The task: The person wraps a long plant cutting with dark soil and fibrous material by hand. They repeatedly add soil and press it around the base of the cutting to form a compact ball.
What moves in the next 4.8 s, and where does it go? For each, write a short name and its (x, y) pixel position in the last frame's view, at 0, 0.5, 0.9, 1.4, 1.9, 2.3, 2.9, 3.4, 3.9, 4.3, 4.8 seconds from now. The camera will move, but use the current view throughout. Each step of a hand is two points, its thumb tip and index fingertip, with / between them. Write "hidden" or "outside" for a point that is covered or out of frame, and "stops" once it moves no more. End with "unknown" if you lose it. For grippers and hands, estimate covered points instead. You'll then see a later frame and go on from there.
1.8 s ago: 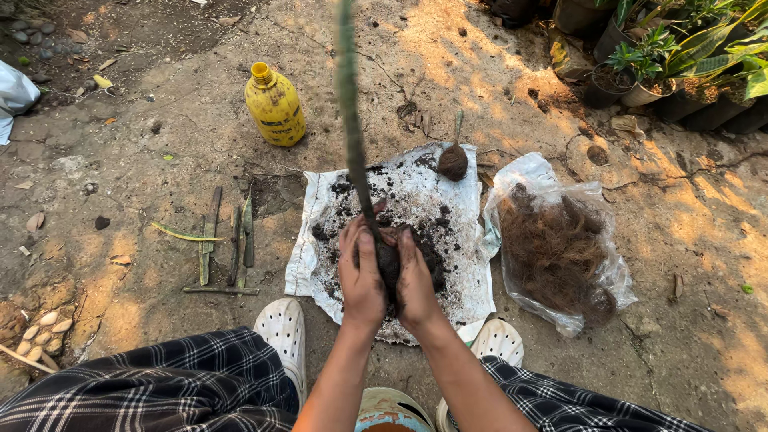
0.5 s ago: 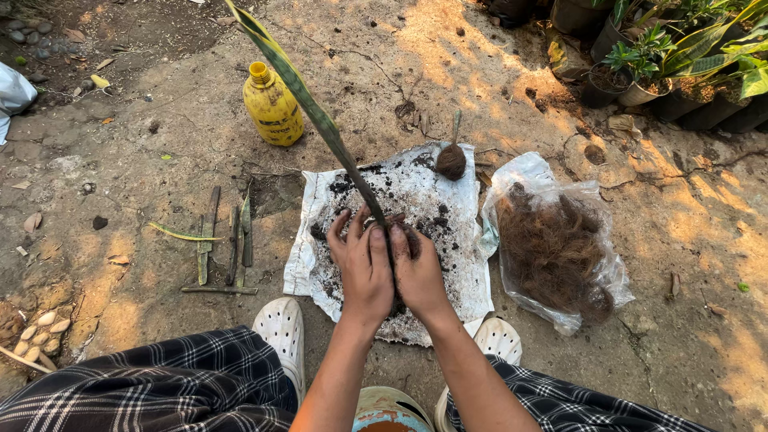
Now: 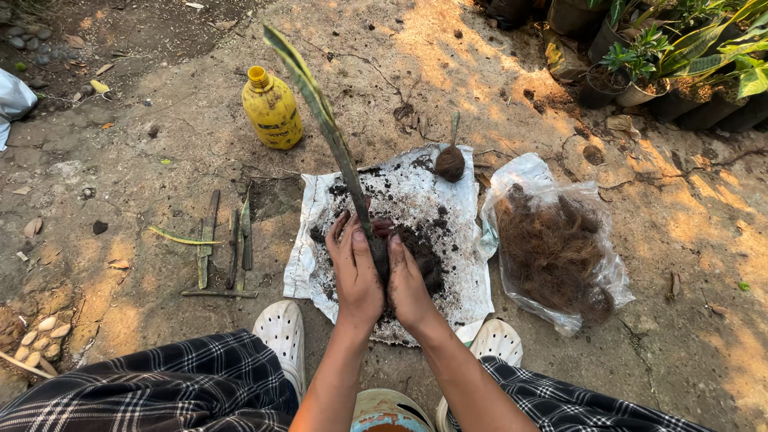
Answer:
long snake plant cutting with soil ball: (344, 162) (341, 175) (337, 176) (363, 157) (370, 158) (379, 153) (390, 156) (366, 156) (343, 159) (346, 149) (338, 158)
left hand: (358, 235)/(377, 221) (358, 229)/(387, 224) (350, 231)/(384, 232) (373, 245)/(397, 229) (367, 246)/(384, 223) (373, 237)/(381, 225) (365, 240)/(397, 226) (355, 234)/(372, 215) (373, 237)/(375, 232) (385, 238)/(379, 225) (351, 236)/(378, 221)
right hand: (398, 240)/(368, 232) (404, 236)/(364, 241) (381, 246)/(366, 232) (401, 227)/(373, 249) (421, 241)/(369, 235) (399, 233)/(369, 237) (404, 236)/(378, 249) (412, 233)/(371, 229) (401, 234)/(363, 243) (400, 230)/(370, 239) (406, 231)/(368, 234)

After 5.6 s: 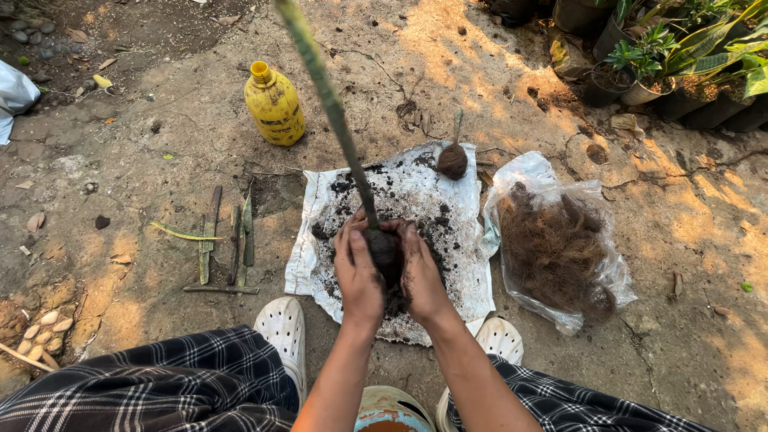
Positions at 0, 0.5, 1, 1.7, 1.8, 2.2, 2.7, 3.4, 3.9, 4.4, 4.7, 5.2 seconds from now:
long snake plant cutting with soil ball: (352, 156) (365, 151) (348, 157) (289, 184) (289, 184) (293, 191) (296, 194) (291, 200) (291, 205) (299, 205) stops
left hand: (355, 234)/(373, 216) (383, 238)/(397, 229) (364, 232)/(384, 225) (314, 231)/(338, 236) (316, 233)/(340, 240) (323, 241)/(346, 249) (326, 244)/(348, 252) (320, 250)/(344, 256) (322, 255)/(346, 263) (328, 253)/(350, 261) stops
right hand: (413, 227)/(377, 233) (420, 232)/(381, 235) (407, 234)/(374, 228) (407, 268)/(411, 265) (402, 284)/(410, 278) (399, 292)/(410, 289) (408, 275)/(410, 277) (390, 259)/(403, 255) (386, 258)/(398, 261) (412, 258)/(417, 258) (409, 278)/(404, 268) (404, 271)/(410, 270)

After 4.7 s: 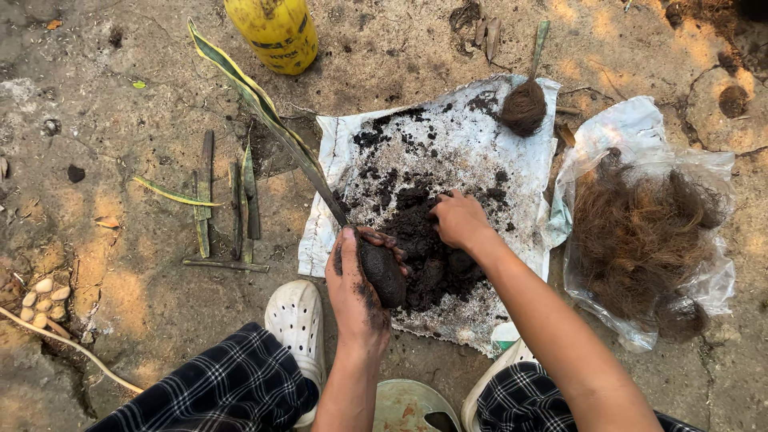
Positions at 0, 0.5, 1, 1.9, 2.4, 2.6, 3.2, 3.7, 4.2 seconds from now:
long snake plant cutting with soil ball: (308, 166) (310, 167) (315, 166) (321, 165) (325, 165) (327, 165) (325, 166) stops
right hand: (436, 228)/(431, 216) (432, 223)/(438, 221) (464, 216)/(461, 209) (473, 222)/(475, 222) (453, 223)/(456, 225) (444, 212)/(457, 219) (430, 236)/(424, 229) (444, 184)/(447, 188) (454, 213)/(466, 215)

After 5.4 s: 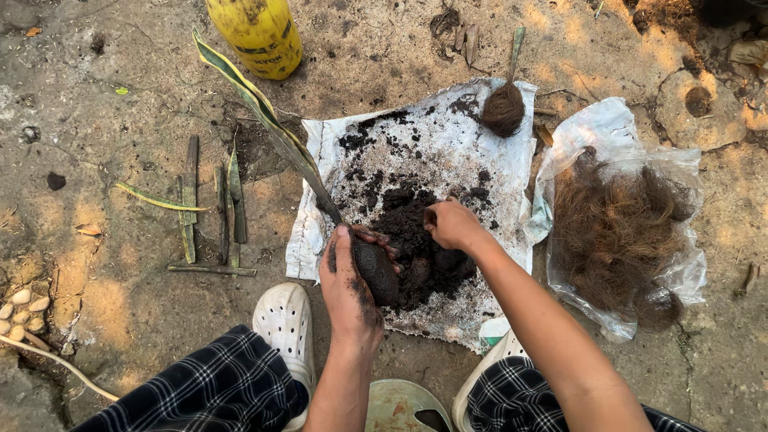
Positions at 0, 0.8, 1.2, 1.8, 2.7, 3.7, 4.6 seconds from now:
long snake plant cutting with soil ball: (308, 169) (310, 167) (307, 167) (304, 170) (282, 181) (286, 165) (284, 158)
left hand: (339, 231)/(367, 241) (340, 226)/(367, 236) (339, 227)/(366, 236) (345, 233)/(370, 238) (323, 236)/(350, 240) (324, 225)/(352, 233) (324, 219)/(349, 223)
right hand: (430, 229)/(432, 227) (475, 230)/(480, 233) (459, 222)/(458, 219) outside (416, 203)/(410, 190) (415, 228)/(430, 228) (415, 234)/(410, 219)

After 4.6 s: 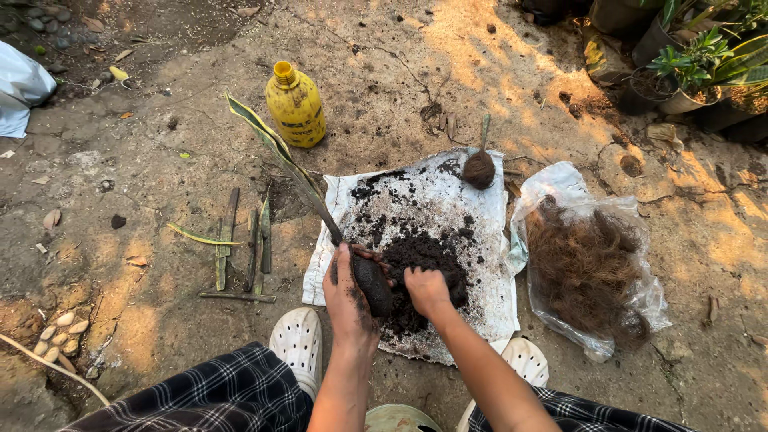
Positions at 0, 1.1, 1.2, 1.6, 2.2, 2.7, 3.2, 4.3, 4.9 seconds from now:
long snake plant cutting with soil ball: (314, 199) (307, 197) (309, 196) (312, 197) (345, 188) (372, 181) (371, 183) (344, 189) (380, 191)
left hand: (342, 248)/(362, 253) (335, 243)/(357, 249) (337, 243)/(358, 248) (336, 242)/(357, 249) (375, 237)/(382, 237) (404, 248)/(400, 243) (408, 251)/(403, 247) (385, 244)/(382, 242) (391, 242)/(401, 254)
right hand: (417, 286)/(412, 273) (400, 292)/(404, 281) (404, 281)/(410, 272) (414, 261)/(421, 262) (439, 239)/(435, 229) (440, 252)/(435, 239) (428, 259)/(426, 249) (423, 261)/(432, 239) (408, 262)/(408, 243)

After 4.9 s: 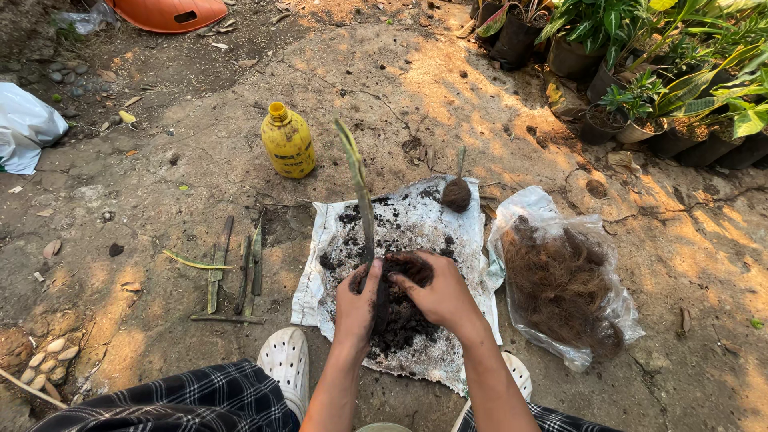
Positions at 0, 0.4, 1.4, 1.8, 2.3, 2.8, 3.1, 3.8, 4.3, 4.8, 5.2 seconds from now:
long snake plant cutting with soil ball: (366, 216) (352, 217) (344, 211) (348, 210) (348, 212) (357, 209) (334, 214) (347, 205) (325, 214) (328, 216) (323, 223)
left hand: (376, 263)/(387, 275) (351, 258)/(381, 274) (352, 256)/(377, 263) (341, 259)/(375, 269) (352, 256)/(376, 271) (355, 260)/(379, 265) (338, 257)/(366, 266) (360, 260)/(380, 254) (346, 258)/(364, 259) (359, 265)/(365, 263) (359, 257)/(359, 259)
right hand: (393, 280)/(392, 263) (436, 257)/(422, 247) (461, 229)/(460, 258) (452, 237)/(432, 236) (441, 245)/(426, 234) (447, 235)/(448, 262) (406, 264)/(390, 248) (389, 275)/(390, 265) (381, 289)/(370, 270) (378, 285)/(374, 272) (383, 279)/(382, 271)

